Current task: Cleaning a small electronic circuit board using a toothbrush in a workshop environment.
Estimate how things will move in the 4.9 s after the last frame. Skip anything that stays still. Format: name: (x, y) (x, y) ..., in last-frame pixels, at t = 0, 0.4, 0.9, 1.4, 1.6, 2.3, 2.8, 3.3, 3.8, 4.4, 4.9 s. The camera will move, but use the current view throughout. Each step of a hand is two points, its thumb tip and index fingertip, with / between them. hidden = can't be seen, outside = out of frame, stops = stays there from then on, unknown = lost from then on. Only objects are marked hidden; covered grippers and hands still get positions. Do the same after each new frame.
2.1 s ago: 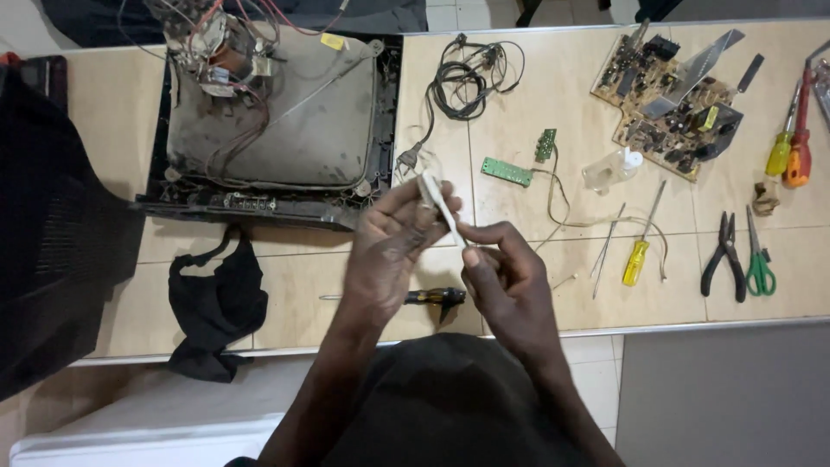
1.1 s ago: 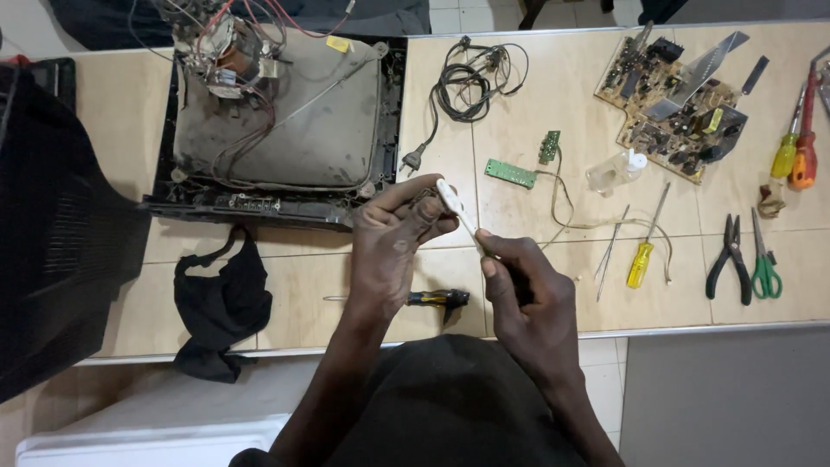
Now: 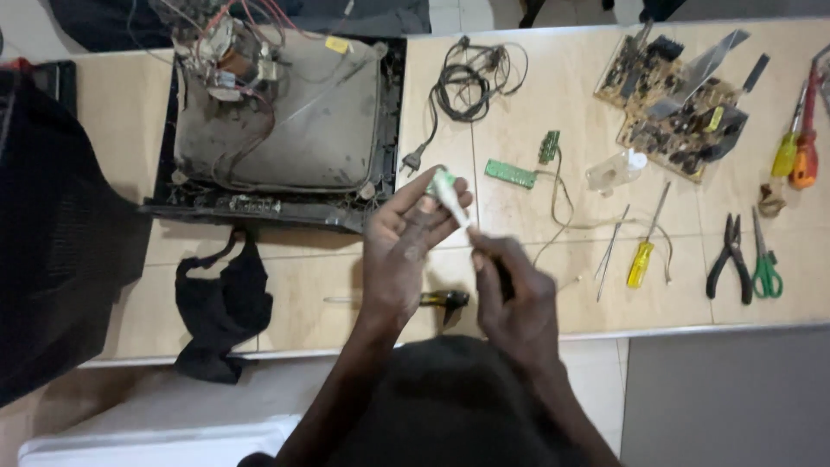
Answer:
white and green toothbrush: (471, 233) (489, 218) (509, 222) (473, 227) (461, 233) (506, 187) (447, 230) (493, 204) (461, 233) (505, 229) (538, 191)
small green circuit board with wires: (441, 182) (444, 185) (442, 186) (453, 184) (434, 175) (438, 181) (431, 176) (443, 187) (439, 183) (434, 187) (466, 202)
left hand: (434, 203)/(443, 173) (436, 197)/(447, 167) (432, 197)/(445, 167) (444, 200)/(454, 170) (428, 195)/(436, 166) (429, 195)/(437, 166) (426, 192)/(433, 165) (432, 201)/(440, 171) (424, 202)/(433, 172) (427, 205)/(439, 172) (452, 214)/(454, 168)
right hand: (483, 251)/(471, 233) (502, 241)/(490, 222) (517, 229)/(507, 227) (483, 244)/(476, 228) (475, 249)/(465, 232) (511, 218)/(500, 202) (459, 252)/(448, 238) (498, 219)/(489, 206) (491, 247)/(481, 236) (513, 240)/(506, 232) (493, 221)/(514, 174)

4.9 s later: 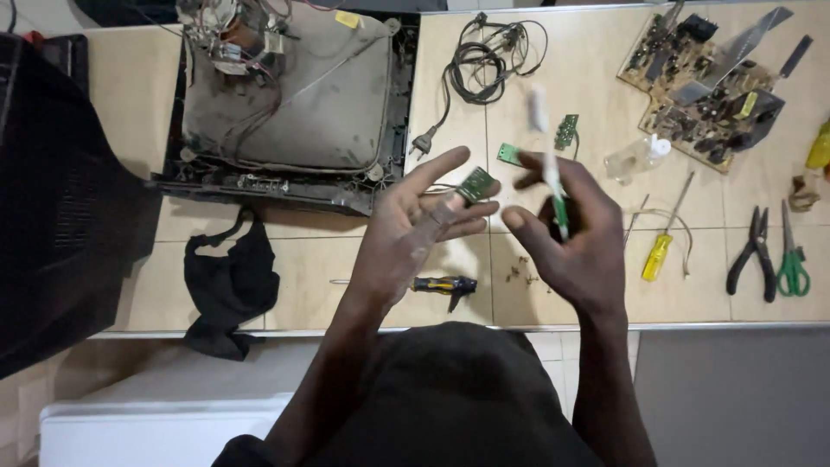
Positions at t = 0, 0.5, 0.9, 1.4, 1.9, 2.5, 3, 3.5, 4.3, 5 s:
white and green toothbrush: (552, 175) (628, 135) (641, 155) (560, 226) (557, 225) (532, 198) (541, 189) (539, 194) (609, 177) (698, 170)
small green circuit board with wires: (476, 185) (567, 147) (572, 172) (521, 230) (443, 247) (475, 256) (477, 257) (481, 269) (486, 315) (443, 284)
left hand: (460, 197)/(465, 150) (418, 227)/(437, 206) (481, 233)/(509, 200) (507, 217)/(516, 177) (461, 240)/(486, 221) (485, 267)/(497, 275) (478, 259)/(489, 283) (486, 275)/(485, 303) (483, 337)/(473, 336) (433, 293)/(447, 315)
right hand: (504, 206)/(527, 157) (577, 158)/(578, 179) (575, 187)/(578, 190) (517, 243)/(519, 243) (516, 235)/(516, 226) (496, 223)/(484, 212) (501, 208)/(488, 198) (497, 211)/(487, 200) (584, 178)/(550, 173) (670, 160)/(624, 157)

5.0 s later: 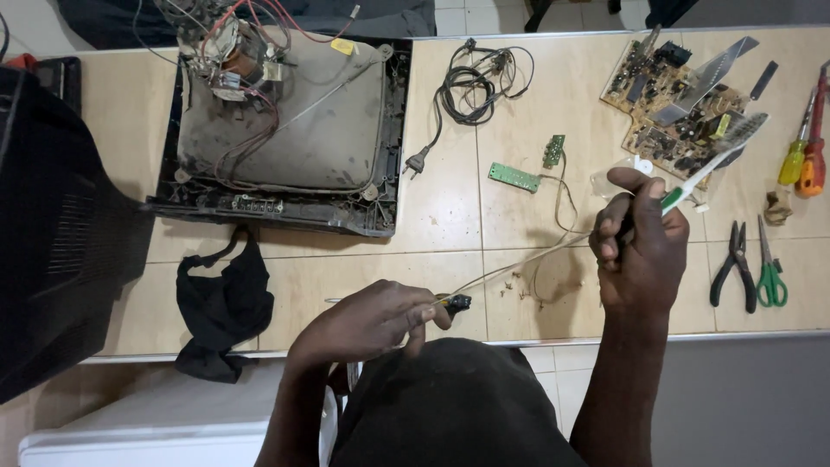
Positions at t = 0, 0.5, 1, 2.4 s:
white and green toothbrush: (682, 191) (693, 196) (667, 197) (600, 199)
small green circuit board with wires: (441, 301) (416, 299) (407, 299) (401, 333)
left hand: (432, 310)/(445, 331) (408, 302)/(419, 326) (401, 305)/(408, 328) (389, 345)/(428, 358)
right hand: (656, 181)/(613, 178) (668, 186)/(626, 180) (634, 186)/(601, 176) (568, 191)/(541, 185)

